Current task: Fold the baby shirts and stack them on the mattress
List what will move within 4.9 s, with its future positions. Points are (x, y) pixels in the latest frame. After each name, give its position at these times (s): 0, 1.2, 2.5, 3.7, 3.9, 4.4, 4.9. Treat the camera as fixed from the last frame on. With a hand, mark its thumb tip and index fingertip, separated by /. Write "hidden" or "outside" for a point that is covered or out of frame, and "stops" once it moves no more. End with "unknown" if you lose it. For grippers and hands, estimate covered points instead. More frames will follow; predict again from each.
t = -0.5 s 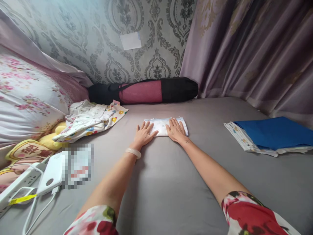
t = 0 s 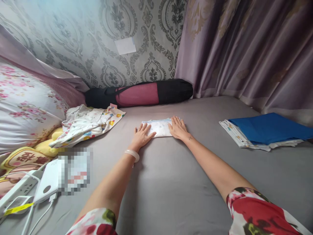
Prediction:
folded white patterned baby shirt: (162, 127) (162, 127) (162, 129) (165, 133) (165, 136) stops
left hand: (155, 133)/(151, 126) (160, 127)/(159, 123) unknown
right hand: (169, 124)/(172, 118) (162, 127)/(162, 122) (176, 120)/(174, 119) (189, 135)/(182, 134) (189, 141)/(182, 141) (177, 139)/(171, 134) (165, 137)/(163, 129)

